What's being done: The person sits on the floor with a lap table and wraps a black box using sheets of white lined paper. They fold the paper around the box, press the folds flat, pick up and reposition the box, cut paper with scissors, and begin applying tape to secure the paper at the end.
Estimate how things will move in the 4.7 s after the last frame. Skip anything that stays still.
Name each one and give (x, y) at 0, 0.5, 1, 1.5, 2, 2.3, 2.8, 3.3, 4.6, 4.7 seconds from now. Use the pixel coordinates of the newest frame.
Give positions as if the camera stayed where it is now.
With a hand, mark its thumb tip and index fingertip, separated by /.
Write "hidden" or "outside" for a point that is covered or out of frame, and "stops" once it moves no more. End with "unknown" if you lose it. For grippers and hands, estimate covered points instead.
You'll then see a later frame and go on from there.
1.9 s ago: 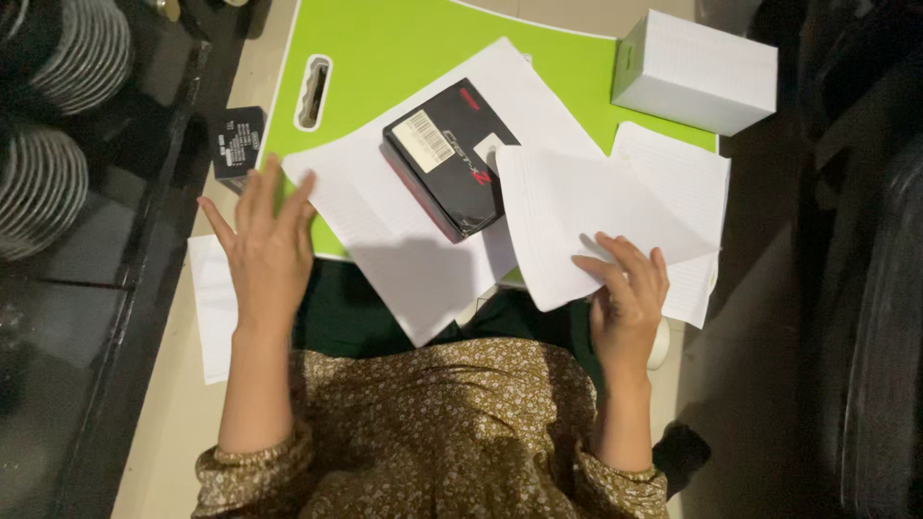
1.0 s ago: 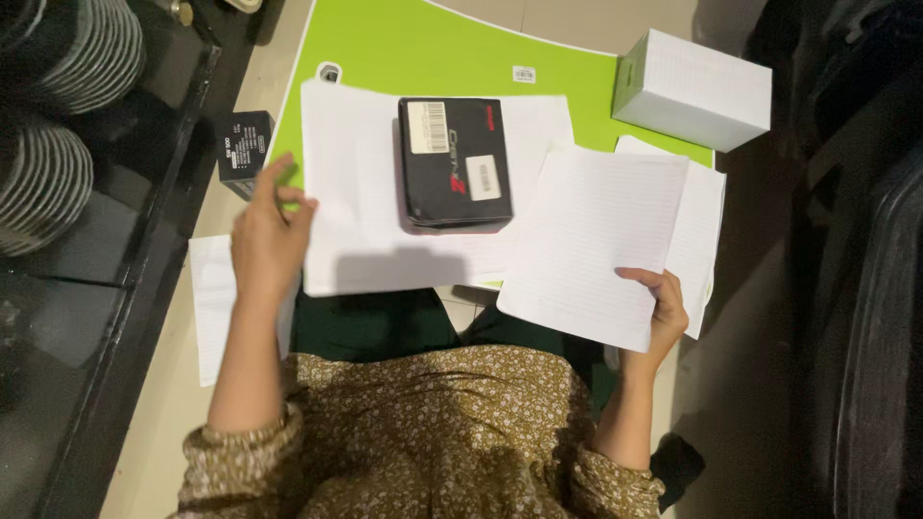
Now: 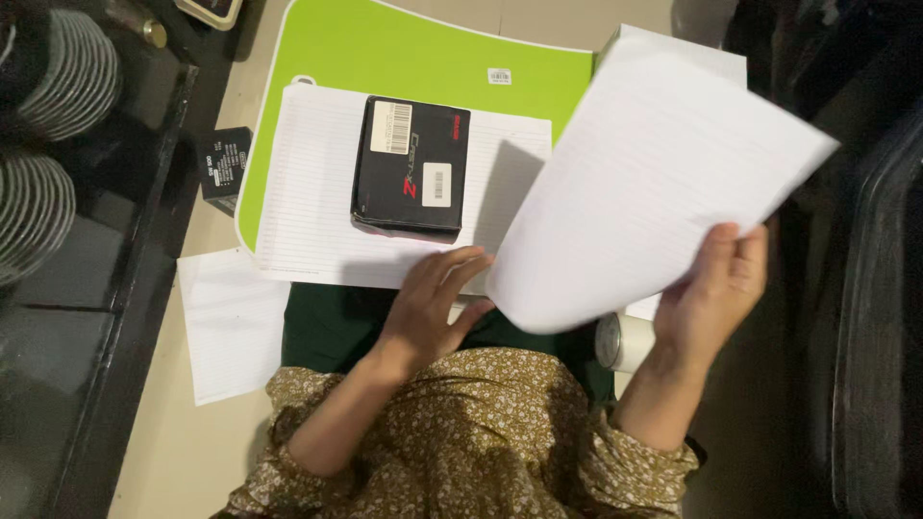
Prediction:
black box with red logo and barcode labels: (412, 167) (412, 167) (412, 167) (383, 145) (361, 133) stops
wide double sheet of lined paper: (397, 248) (397, 248) (401, 247) (370, 226) (359, 220) stops
single sheet of lined paper: (656, 187) (546, 200) (648, 207) (586, 202) (612, 205) (638, 193) (562, 186) (569, 196) (587, 188) (590, 182)
left hand: (491, 304)/(486, 259) (538, 292)/(539, 249) (525, 325)/(541, 274) (477, 296)/(488, 246) (455, 260)/(469, 233) (444, 230)/(454, 204) (469, 284)/(476, 236) (461, 283)/(469, 237) (465, 264)/(460, 253) (469, 270)/(463, 254)
right hand: (726, 223)/(710, 221) (584, 262)/(607, 207) (679, 272)/(708, 241) (623, 253)/(665, 219) (645, 255)/(694, 217) (665, 251)/(704, 220) (596, 225)/(613, 193) (602, 239)/(617, 209) (616, 239)/(636, 205) (620, 237)/(640, 205)

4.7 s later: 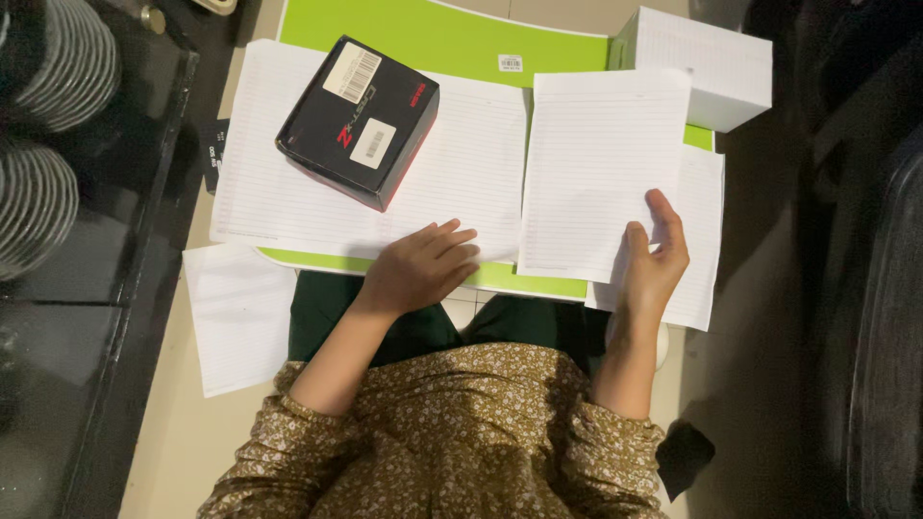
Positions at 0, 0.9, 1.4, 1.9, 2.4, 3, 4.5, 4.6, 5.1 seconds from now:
single sheet of lined paper: (600, 174) (569, 182) (575, 186) stops
roll of clear tape: (662, 346) (662, 346) (662, 346) (662, 346) (662, 346) (655, 342) (800, 373) (767, 366) (598, 368)
left hand: (476, 264)/(471, 248) (479, 272)/(476, 249) (480, 274)/(475, 250) (479, 274)/(475, 250) (475, 269)/(471, 247) (467, 260)/(472, 243) (628, 303)/(642, 282) (634, 318)/(642, 299) (538, 338)/(539, 335)
right hand: (631, 230)/(652, 198) (602, 227)/(624, 199) (608, 233)/(632, 206) (603, 233)/(636, 206) (661, 287)/(686, 278) (642, 330)/(665, 342) (811, 333)/(795, 317) (776, 331)/(769, 318) (581, 360)/(585, 330)

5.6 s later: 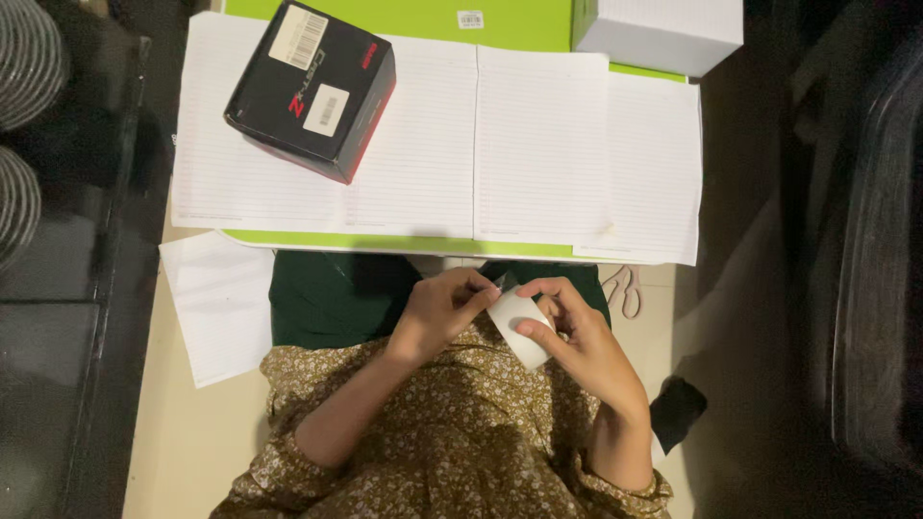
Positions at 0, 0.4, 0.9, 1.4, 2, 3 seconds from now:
roll of clear tape: (522, 327) (502, 298) (518, 259) (506, 312) (516, 288) (515, 292)
left hand: (494, 294)/(490, 289) (484, 257)/(477, 259) (503, 206)/(494, 212) (478, 150)/(477, 154) (499, 40)/(490, 44) (481, 40)/(474, 33)
right hand: (518, 325)/(523, 297) (489, 323)/(518, 254) (507, 267)/(561, 199) (510, 272)/(546, 225) (505, 281)/(556, 218) (493, 284)/(504, 246)

